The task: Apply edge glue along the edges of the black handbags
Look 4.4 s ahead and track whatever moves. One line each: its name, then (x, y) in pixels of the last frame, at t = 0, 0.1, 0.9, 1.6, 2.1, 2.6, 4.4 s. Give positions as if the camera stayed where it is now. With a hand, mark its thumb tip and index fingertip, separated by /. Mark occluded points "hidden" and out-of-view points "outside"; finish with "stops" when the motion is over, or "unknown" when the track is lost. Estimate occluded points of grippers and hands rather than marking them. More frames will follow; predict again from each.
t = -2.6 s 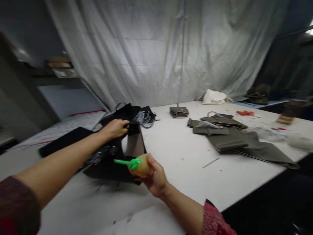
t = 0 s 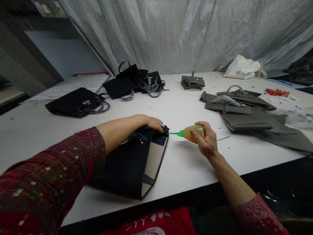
glue bottle with green nozzle: (193, 133) (193, 133) (190, 133) (189, 138) (188, 144) (188, 147) hidden
right hand: (191, 131)/(195, 125) (191, 131)/(195, 125) (188, 132)/(190, 125) (187, 136)/(190, 130) (186, 141)/(188, 135) (185, 144)/(187, 137) unknown

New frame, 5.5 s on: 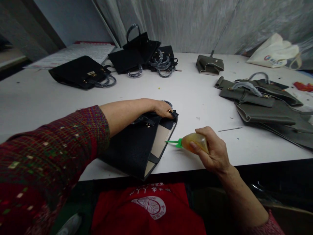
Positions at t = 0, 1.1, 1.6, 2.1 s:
black handbag with beige lining: (136, 142) (137, 140) (131, 138) (132, 139)
glue bottle with green nozzle: (195, 143) (195, 157) (191, 141) (191, 142)
left hand: (173, 119)/(168, 119) (172, 116)/(167, 116) (166, 112)/(161, 110) (166, 113)/(162, 110)
right hand: (191, 145)/(193, 136) (191, 158)/(192, 145) (191, 143)/(193, 133) (188, 142)/(190, 133)

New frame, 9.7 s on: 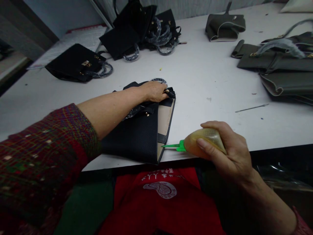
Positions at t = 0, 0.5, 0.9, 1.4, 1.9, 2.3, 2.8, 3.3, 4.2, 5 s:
black handbag with beige lining: (137, 127) (138, 127) (138, 128) (139, 129) (137, 130) (137, 130) (137, 127) (137, 126) (135, 124) (131, 124)
glue bottle with green nozzle: (203, 143) (206, 137) (204, 135) (204, 135) (201, 122) (204, 126) (202, 138) (205, 142) (202, 141) (200, 143)
left hand: (168, 96)/(164, 93) (169, 95)/(164, 93) (168, 96)/(165, 93) (169, 96)/(165, 92) (168, 95)/(165, 92) (169, 95)/(165, 92) (168, 96)/(164, 92) (168, 96)/(164, 92) (172, 92)/(167, 81) (144, 122)/(163, 98)
right hand: (199, 141)/(201, 131) (201, 131)/(203, 123) (199, 131)/(202, 124) (198, 128)/(201, 121) (199, 118)/(202, 111) (201, 120)/(203, 115) (199, 135)/(200, 129) (200, 138)/(202, 129) (196, 138)/(199, 127) (199, 139)/(200, 130)

